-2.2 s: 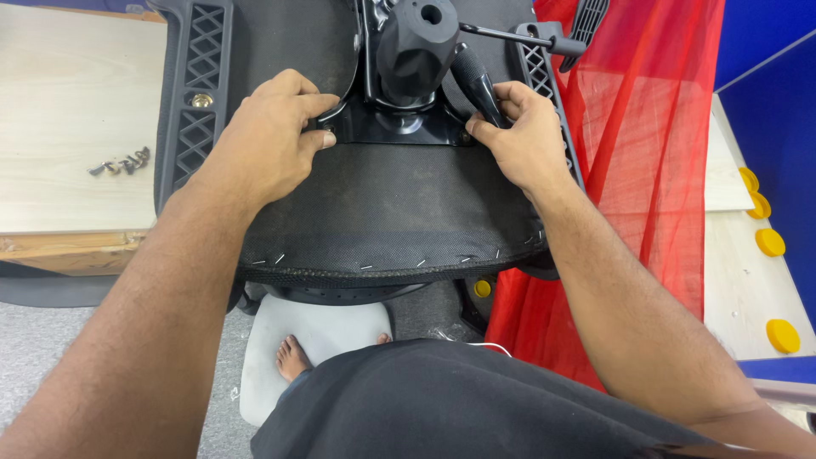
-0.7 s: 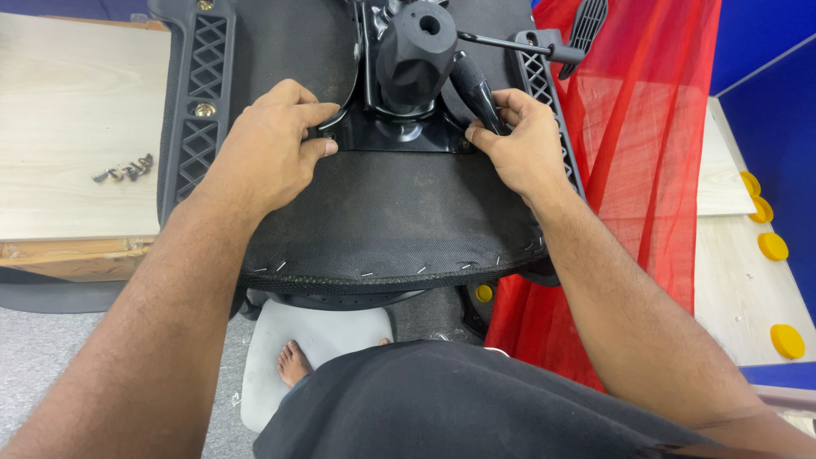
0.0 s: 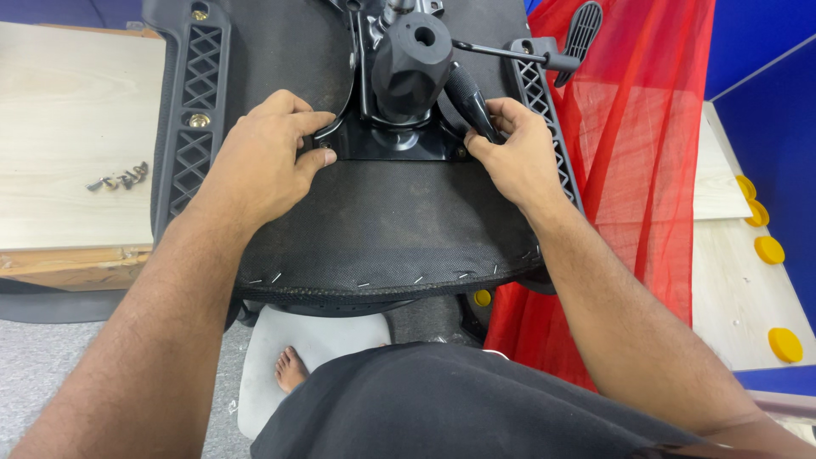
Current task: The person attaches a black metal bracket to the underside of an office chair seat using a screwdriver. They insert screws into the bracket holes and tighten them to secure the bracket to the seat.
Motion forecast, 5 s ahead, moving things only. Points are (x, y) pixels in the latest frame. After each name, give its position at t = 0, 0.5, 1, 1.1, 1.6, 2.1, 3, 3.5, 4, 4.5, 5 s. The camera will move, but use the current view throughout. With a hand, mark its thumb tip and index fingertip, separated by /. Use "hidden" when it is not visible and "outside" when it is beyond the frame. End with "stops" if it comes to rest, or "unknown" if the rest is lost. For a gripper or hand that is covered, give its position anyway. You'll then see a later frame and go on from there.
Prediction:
left hand: (331, 158)/(328, 121) (333, 160)/(332, 122) (331, 159)/(331, 123) (331, 159)/(330, 123) (332, 158)/(330, 122) (332, 154)/(330, 122) (324, 146)/(330, 123) (324, 145)/(332, 124) (287, 107)/(291, 86) (102, 208)/(76, 202) (144, 215)/(112, 186)
right hand: (467, 135)/(468, 113) (476, 126)/(484, 84) (467, 131)/(480, 85) (468, 134)/(480, 89) (469, 133)/(481, 92) (469, 135)/(474, 113) (470, 135)/(472, 118) (468, 137)/(472, 120) (467, 135)/(472, 120) (461, 141)/(465, 119) (457, 140)/(461, 121)

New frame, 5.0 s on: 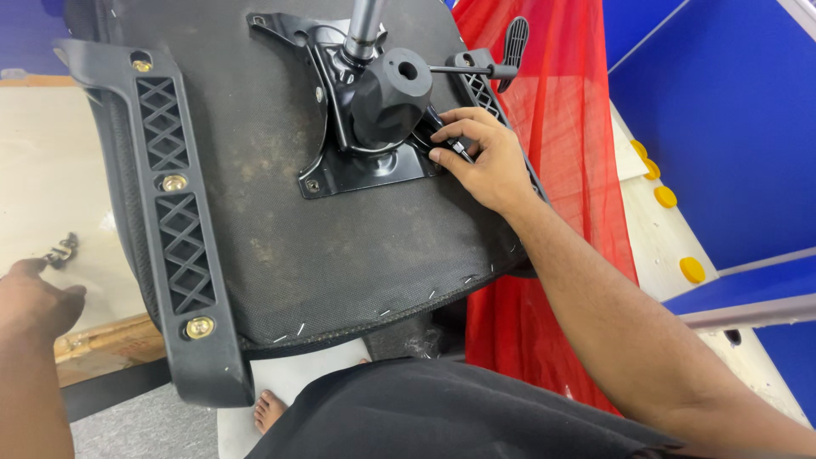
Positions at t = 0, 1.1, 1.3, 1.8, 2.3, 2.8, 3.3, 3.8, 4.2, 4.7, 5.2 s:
black-handled screwdriver: (447, 135) (449, 137) (448, 134) (442, 121) (503, 119) stops
brass screw: hidden hidden hidden (113, 43) (324, 105) (473, 148) (467, 143) (432, 166) stops
left hand: (86, 287)/(37, 262) (56, 263)/(45, 266) (28, 243)/(27, 246) (89, 54)/(93, 52) (378, 3)/outside (468, 146)/(466, 145) (424, 178)/(412, 170) (400, 153)/(386, 149) (416, 120)/(346, 49) (429, 108)/(374, 48) (432, 110)/(375, 47)
right hand: (437, 157)/(438, 138) (436, 156)/(436, 136) (440, 143)/(442, 134) (441, 132)/(441, 111) (535, 93)/(517, 33) (486, 149)/(476, 143) (485, 141)/(474, 136) (436, 158)/(430, 158) (433, 166)/(433, 155) (433, 171)/(433, 161) (434, 170)/(440, 163)

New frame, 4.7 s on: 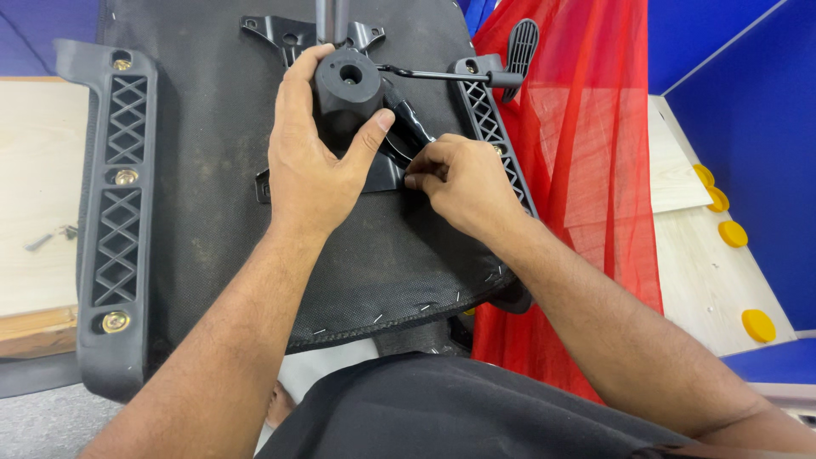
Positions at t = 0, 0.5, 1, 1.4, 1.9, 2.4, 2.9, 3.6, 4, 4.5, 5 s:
right hand: (411, 182)/(412, 172) (412, 181)/(420, 175) (403, 176)/(426, 175) (415, 181)/(424, 178) (413, 184)/(418, 166) (410, 184)/(412, 173) (405, 171)/(424, 171) (408, 177)/(421, 174) (409, 179)/(428, 180) (403, 175)/(426, 173) (410, 183)/(413, 174)

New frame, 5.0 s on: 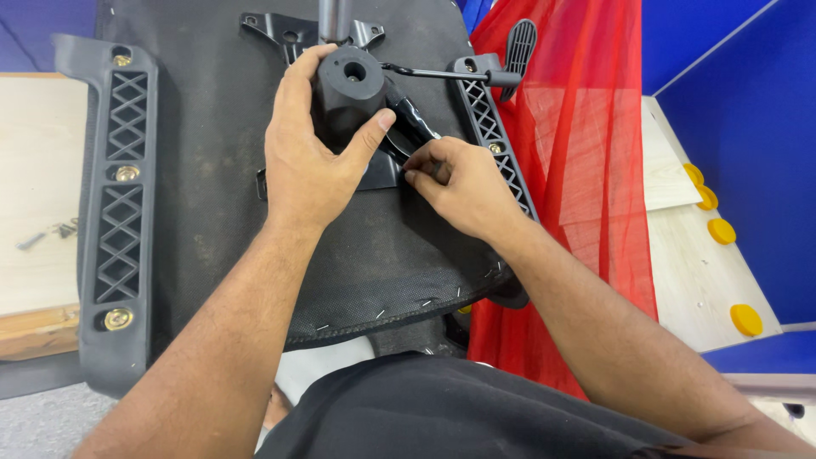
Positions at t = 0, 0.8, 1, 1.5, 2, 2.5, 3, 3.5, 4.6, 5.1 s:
black-handled screwdriver: (413, 122) (413, 122) (413, 122) (413, 122) (423, 125) (520, 96) (505, 69) (476, 72) (469, 74) (489, 75)
left hand: (388, 118)/(330, 55) (389, 118)/(330, 53) (391, 116)/(331, 57) (387, 118)/(330, 52) (388, 123)/(323, 54) (417, 172)/(406, 158) (415, 180)/(409, 172) stops
right hand: (410, 178)/(412, 169) (406, 178)/(410, 173) (406, 172)/(428, 174) (401, 179)/(409, 169) (430, 148)/(441, 110) (529, 90)/(499, 88) (465, 93)/(471, 70) (424, 108)/(445, 80) (443, 125)/(446, 83) (442, 97)/(558, 6)

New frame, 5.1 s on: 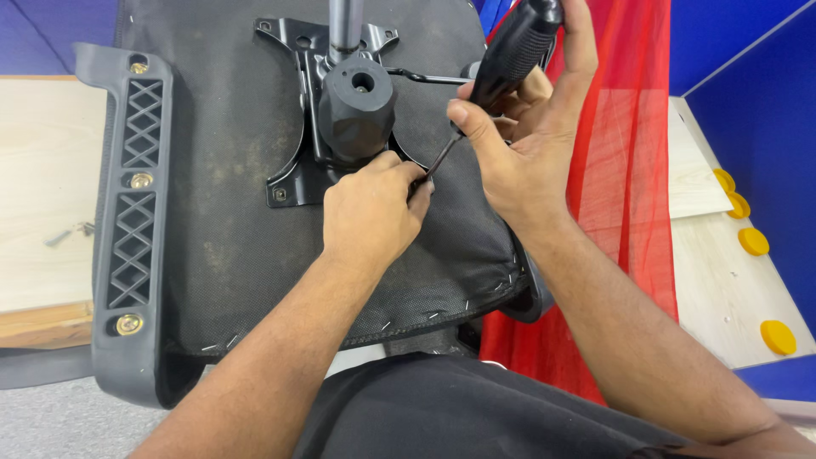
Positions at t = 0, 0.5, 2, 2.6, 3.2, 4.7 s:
black-handled screwdriver: (493, 83) (493, 82) (484, 69) (479, 77) stops
right hand: (449, 102)/(568, 9) (459, 83)/(555, 19) (463, 73)/outside (470, 72)/(527, 15) (461, 79)/(515, 5) (453, 75)/(508, 4)

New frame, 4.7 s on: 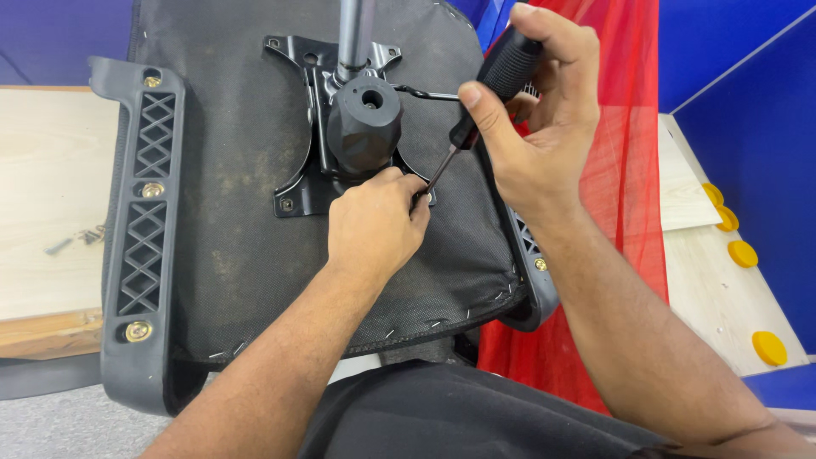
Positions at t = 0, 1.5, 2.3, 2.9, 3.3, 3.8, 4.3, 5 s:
black-handled screwdriver: (490, 92) (479, 93) (479, 86) (481, 89) (483, 91) (480, 93) (478, 79) (507, 94)
left hand: (427, 199)/(423, 191) (425, 195)/(419, 187) (428, 196)/(422, 189) (427, 197)/(422, 189) (428, 195)/(423, 187) (431, 195)/(423, 188) (485, 123)/(464, 85) (520, 121)/(520, 93)
right hand: (464, 89)/(519, 24) (447, 92)/(505, 11) (456, 98)/(518, 1) (452, 98)/(518, 10) (453, 99)/(527, 17) (466, 83)/(522, 12) (461, 86)/(512, 17) (498, 35)/(488, 19)

